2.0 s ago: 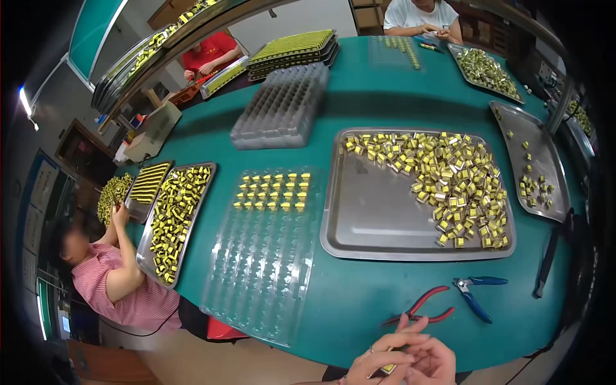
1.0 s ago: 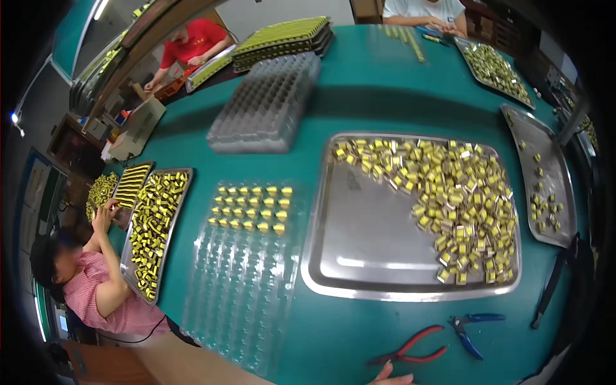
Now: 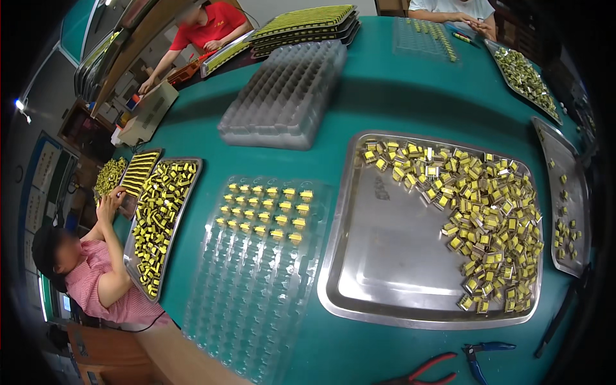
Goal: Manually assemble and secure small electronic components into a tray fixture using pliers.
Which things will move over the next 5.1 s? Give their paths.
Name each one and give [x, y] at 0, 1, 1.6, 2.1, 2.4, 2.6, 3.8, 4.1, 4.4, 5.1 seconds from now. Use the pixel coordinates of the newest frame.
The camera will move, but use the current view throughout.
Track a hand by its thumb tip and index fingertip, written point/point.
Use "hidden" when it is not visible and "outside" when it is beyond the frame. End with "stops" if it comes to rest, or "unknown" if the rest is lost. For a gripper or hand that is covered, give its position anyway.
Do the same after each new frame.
right hand: outside/[379, 383] outside outside outside outside outside outside outside outside outside

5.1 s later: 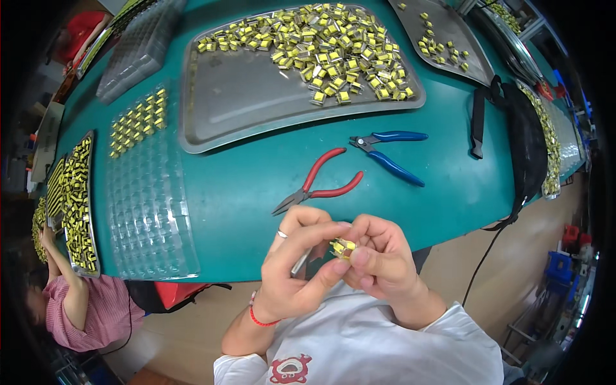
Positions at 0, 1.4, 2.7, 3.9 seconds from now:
yellow-taped small transformer: [344, 249] [156, 137] stops
left hand: [351, 266]/[345, 231] [160, 142]/[157, 130] [281, 69]/[275, 62] [357, 257]/[362, 242]
right hand: [358, 252]/[354, 247] [321, 255]/[330, 255] [346, 243]/[350, 254] [381, 248]/[363, 229]

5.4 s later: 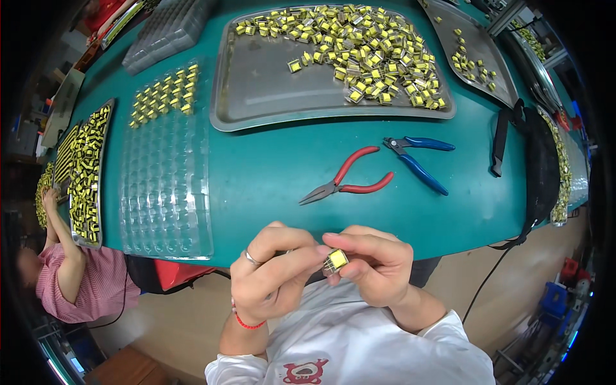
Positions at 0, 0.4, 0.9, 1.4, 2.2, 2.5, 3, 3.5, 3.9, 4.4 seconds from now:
small square metal plate: hidden hidden hidden hidden [295, 282] [289, 271] [289, 273] [290, 273] [287, 277] [297, 282]
yellow-taped small transformer: [337, 260] [340, 261] [332, 252] [371, 247] [363, 257] [354, 262] [355, 265] [353, 270] [355, 261] [358, 262]
left hand: [324, 258]/[322, 250] [324, 258]/[325, 251] [315, 251]/[320, 242] [348, 248]/[353, 239] [348, 264]/[339, 249] [338, 252]/[345, 243] [349, 275]/[348, 249] [349, 270]/[347, 251] [343, 264]/[334, 247] [352, 270]/[344, 247]
right hand: [339, 273]/[327, 236] [349, 273]/[330, 238] [336, 258]/[324, 231] [370, 259]/[373, 227] [379, 255]/[370, 248] [363, 259]/[357, 250] [365, 259]/[367, 254] [362, 265]/[364, 258] [369, 268]/[369, 252] [373, 273]/[370, 253]

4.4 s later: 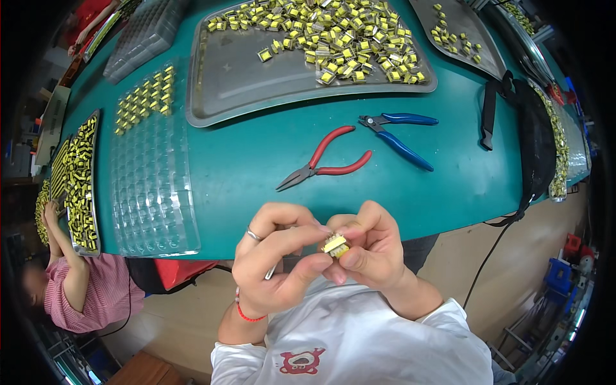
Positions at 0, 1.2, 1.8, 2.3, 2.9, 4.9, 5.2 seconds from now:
small square metal plate: [274, 269] [280, 256] [267, 256] [245, 237] [263, 239] [257, 240] [255, 255]
yellow-taped small transformer: [336, 245] [334, 237] [303, 247] [268, 225] [291, 221] [288, 224] [296, 254]
blue-handled flush cutters: [395, 134] [395, 134] [395, 134] [395, 134] [368, 196] [384, 131] [384, 131]
left hand: [330, 253]/[320, 231] [331, 244]/[322, 218] [315, 263]/[307, 226] [283, 235]/[269, 203] [318, 237]/[293, 200] [310, 253]/[294, 207] [314, 278]/[298, 230]
right hand: [352, 256]/[348, 235] [354, 242]/[337, 229] [351, 242]/[338, 236] [361, 177]/[339, 117] [378, 209]/[364, 148] [385, 165]/[383, 102] [309, 271]/[306, 219]

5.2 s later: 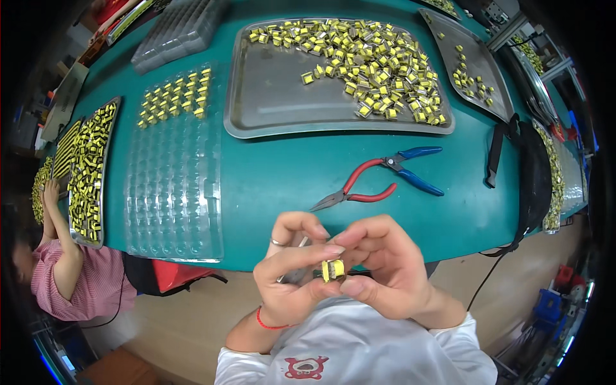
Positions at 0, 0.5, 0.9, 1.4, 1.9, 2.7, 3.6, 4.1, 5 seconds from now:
small square metal plate: [294, 269] [298, 264] [306, 274] [308, 268] [318, 260] [332, 257] [332, 251] [330, 252] [326, 251]
yellow-taped small transformer: [333, 270] [346, 267] [354, 265] [357, 264] [343, 266] [343, 265] [341, 247] [340, 247] [295, 254]
left hand: [347, 292]/[338, 249] [330, 277]/[318, 225] [347, 279]/[343, 240] [328, 278]/[341, 235] [262, 254]/[354, 223] [296, 252]/[369, 226] [309, 207]/[367, 200] [318, 215]/[364, 202] [334, 232]/[353, 205]
right hand: [343, 286]/[345, 240] [363, 276]/[355, 250] [369, 273]/[351, 249] [369, 280]/[360, 245] [340, 279]/[348, 255] [337, 279]/[354, 259] [355, 254]/[345, 237] [355, 256]/[346, 238] [399, 216]/[393, 182]

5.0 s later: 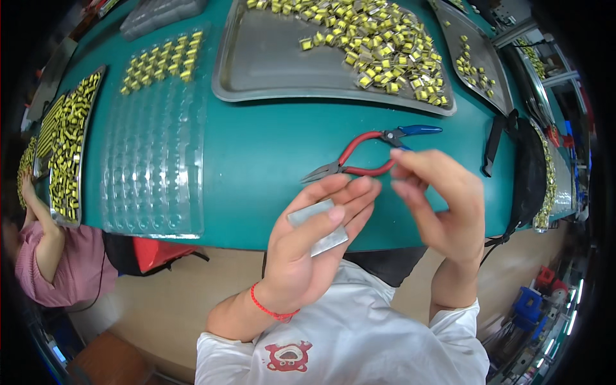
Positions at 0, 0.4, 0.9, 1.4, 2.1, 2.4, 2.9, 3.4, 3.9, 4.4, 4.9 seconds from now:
small square metal plate: [319, 228] [266, 234] [274, 233] [284, 235] [295, 244] [296, 246] [301, 246] [305, 246] [306, 248] [298, 239] [277, 262]
yellow-taped small transformer: [283, 231] [259, 234] [267, 232] hidden hidden hidden hidden hidden hidden hidden [287, 265]
red-handled needle-nose pliers: [351, 159] [351, 159] [365, 132] [402, 236] [361, 248] [361, 245] [362, 249] [363, 247] [362, 250] [394, 249] [322, 153]
left hand: [329, 206]/[349, 178] [260, 219]/[255, 197] [271, 214]/[266, 201] [293, 216]/[288, 209] [312, 228]/[310, 222] [314, 229]/[312, 224] [313, 228]/[315, 221] [320, 228]/[322, 218] [321, 231]/[324, 219] [312, 224]/[317, 205] [320, 258]/[295, 210]
right hand: [398, 193]/[395, 155] [378, 187]/[372, 141] [363, 163]/[370, 116] [420, 248]/[381, 233] [392, 253]/[383, 237] [394, 252]/[388, 240] [398, 251]/[392, 239] [399, 249]/[397, 239] [401, 251]/[397, 244] [426, 250]/[419, 235] [370, 204]/[368, 154]

